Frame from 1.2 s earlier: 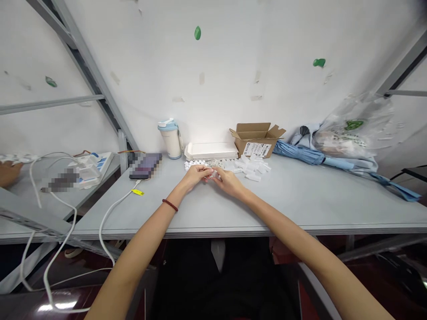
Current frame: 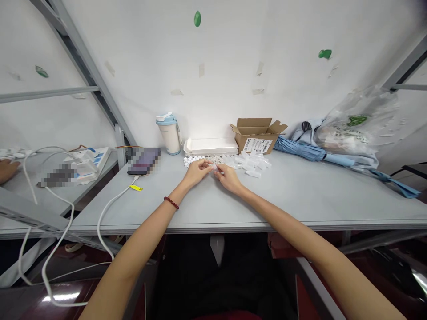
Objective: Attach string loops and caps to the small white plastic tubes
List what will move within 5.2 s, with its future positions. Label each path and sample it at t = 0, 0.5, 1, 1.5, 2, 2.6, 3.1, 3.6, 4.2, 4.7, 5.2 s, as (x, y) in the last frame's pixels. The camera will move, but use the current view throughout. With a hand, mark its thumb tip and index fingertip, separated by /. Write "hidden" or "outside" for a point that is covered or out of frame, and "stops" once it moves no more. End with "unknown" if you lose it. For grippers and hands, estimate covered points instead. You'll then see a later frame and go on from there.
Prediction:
small translucent plastic tube: (215, 167) (217, 169) (216, 171) (207, 178) (193, 184) (187, 183) stops
left hand: (215, 168)/(214, 166) (214, 167)/(214, 169) (217, 180)/(219, 166) (207, 185)/(208, 173) (195, 191)/(197, 179) (190, 189)/(194, 177) (189, 189)/(193, 177) (202, 174)/(203, 169) (218, 166)/(221, 168) (218, 165)/(220, 169) (213, 156)/(213, 153)
right hand: (216, 172)/(213, 173) (215, 171)/(216, 167) (214, 170)/(213, 168) (209, 179)/(203, 177) (200, 191)/(195, 181) (199, 193)/(191, 181) (199, 193)/(190, 182) (207, 180)/(199, 176) (230, 166)/(225, 163) (230, 168)/(223, 167) (224, 163)/(221, 160)

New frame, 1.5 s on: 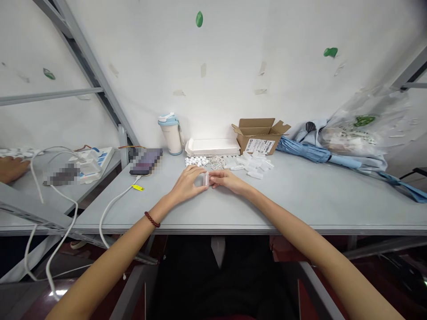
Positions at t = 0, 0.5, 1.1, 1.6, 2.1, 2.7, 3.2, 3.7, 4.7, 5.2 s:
small translucent plastic tube: (207, 180) (193, 185) (186, 184) stops
small translucent plastic tube: hidden hidden hidden hidden hidden hidden hidden (228, 164) (221, 168) (221, 168)
thin white string loop: hidden hidden hidden hidden hidden hidden hidden (213, 156) (217, 165) (220, 165)
left hand: (208, 186)/(209, 173) (196, 192)/(198, 180) (191, 190)/(195, 177) (190, 190)/(194, 177) (203, 174)/(204, 170) (219, 167)/(222, 169) (219, 166)/(221, 170) (214, 156)/(215, 153) (221, 164)/(221, 164) (223, 166)/(224, 165)
right hand: (210, 180)/(204, 178) (200, 192)/(195, 182) (199, 194)/(192, 182) (199, 194)/(191, 183) (208, 181)/(200, 177) (231, 167)/(226, 164) (232, 169)/(225, 168) (225, 164)/(223, 161) (219, 169)/(220, 164) (221, 169)/(220, 166)

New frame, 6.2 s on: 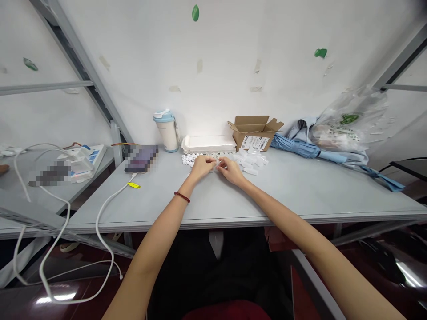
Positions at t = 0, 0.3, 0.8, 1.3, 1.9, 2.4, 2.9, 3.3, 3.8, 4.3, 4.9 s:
small translucent plastic tube: (218, 164) (217, 164) (217, 165) (207, 171) (196, 177) (192, 179) (190, 178) stops
left hand: (215, 164)/(218, 165) (222, 164)/(220, 165) (212, 161)/(216, 157) (209, 177)/(210, 170) (198, 185)/(197, 172) (192, 187)/(193, 173) (190, 185)/(191, 172) (190, 186)/(191, 170) (198, 164)/(199, 160) unknown
right hand: (218, 167)/(216, 161) (217, 167)/(217, 164) (217, 165)/(217, 162) (205, 170)/(204, 169) (198, 185)/(196, 174) (194, 188)/(194, 175) (191, 186)/(191, 175) (191, 187)/(192, 174) (208, 173)/(207, 167) (242, 163)/(234, 161) (236, 166)/(228, 162)

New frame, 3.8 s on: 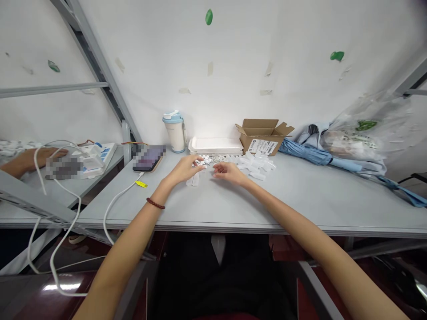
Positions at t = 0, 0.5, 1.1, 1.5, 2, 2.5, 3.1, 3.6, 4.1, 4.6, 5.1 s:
small translucent plastic tube: hidden hidden (237, 164) (234, 162) (227, 164) (226, 164) (227, 164) (227, 163) (228, 163) (226, 168) (211, 174)
thin white string loop: hidden hidden (216, 158) (216, 158) (223, 160) (225, 160) (226, 160) (226, 159) (227, 160) hidden hidden
right hand: (214, 176)/(213, 169) (248, 167)/(240, 164) (242, 170)/(235, 165) (234, 165)/(231, 160) (228, 168)/(226, 164) (228, 167)/(226, 165) (228, 168)/(226, 165) (228, 168)/(227, 159) (228, 167)/(227, 159) (224, 168)/(226, 163) (215, 178)/(215, 172)

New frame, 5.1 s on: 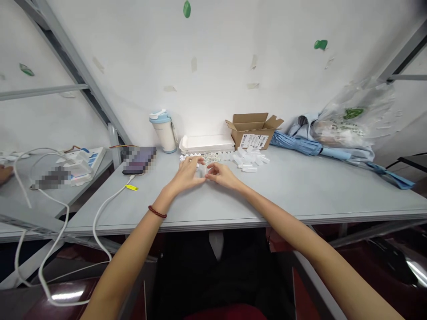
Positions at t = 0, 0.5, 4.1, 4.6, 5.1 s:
small translucent plastic tube: (203, 172) (194, 177) (193, 181) stops
left hand: (205, 177)/(206, 162) (194, 185)/(195, 170) unknown
right hand: (206, 175)/(206, 170) (200, 189)/(197, 179) unknown

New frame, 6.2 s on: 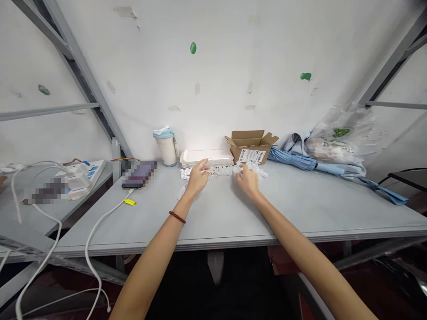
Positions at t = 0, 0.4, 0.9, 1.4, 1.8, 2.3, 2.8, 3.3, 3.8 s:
small translucent plastic tube: (237, 170) (223, 174) (221, 175) stops
thin white string loop: (207, 166) (216, 171) (218, 172) (219, 173) (218, 172) (219, 174) (220, 174) (219, 174) hidden
left hand: (206, 173)/(210, 159) (213, 177)/(220, 167) (216, 178)/(222, 171) (216, 177)/(223, 172) (215, 174)/(220, 173) (222, 173)/(222, 174) (223, 174)/(225, 176) (222, 173)/(224, 175) (216, 179)/(223, 171)
right hand: (238, 173)/(238, 167) (222, 177)/(223, 171) (222, 177)/(222, 172) (222, 180)/(220, 173) (222, 179)/(222, 172) (220, 182)/(221, 172) (219, 180)/(220, 174) stops

